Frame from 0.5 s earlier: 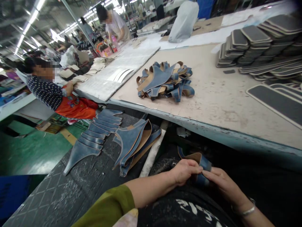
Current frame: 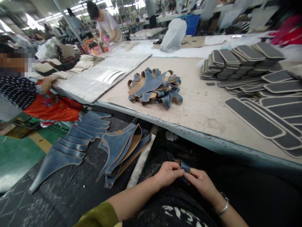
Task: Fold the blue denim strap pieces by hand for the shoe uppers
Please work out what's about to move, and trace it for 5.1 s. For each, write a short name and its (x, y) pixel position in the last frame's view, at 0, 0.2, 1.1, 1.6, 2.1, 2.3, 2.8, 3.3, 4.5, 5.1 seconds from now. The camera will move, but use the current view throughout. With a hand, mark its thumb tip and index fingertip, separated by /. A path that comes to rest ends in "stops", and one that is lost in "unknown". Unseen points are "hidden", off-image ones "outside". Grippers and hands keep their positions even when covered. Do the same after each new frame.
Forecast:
blue denim strap piece: (183, 168) (186, 165) (195, 164) (190, 164) (196, 168) (195, 162) (212, 163) (193, 151) (191, 153) (190, 154)
left hand: (185, 171)/(179, 175) (190, 170)/(182, 174) (198, 187)/(194, 185) (189, 181)/(189, 183) (188, 150)/(186, 154) (191, 136)/(190, 135) (197, 175)/(195, 162) (201, 152)/(198, 158) (196, 163)/(194, 163) (197, 166)/(193, 167)
right hand: (184, 173)/(183, 177) (189, 170)/(184, 168) (204, 163)/(202, 166) (199, 162)/(196, 162) (216, 175)/(194, 167) (209, 178)/(199, 182) (224, 163)/(217, 169) (208, 171)/(197, 167) (200, 166)/(198, 167) (200, 166)/(204, 174)

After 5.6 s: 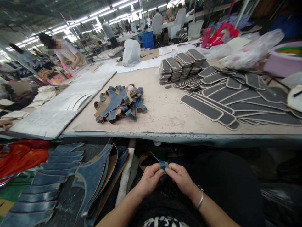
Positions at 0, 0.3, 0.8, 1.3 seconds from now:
right hand: (166, 168)/(171, 177) (164, 173)/(163, 181) (172, 167)/(167, 180) (165, 174)/(164, 180)

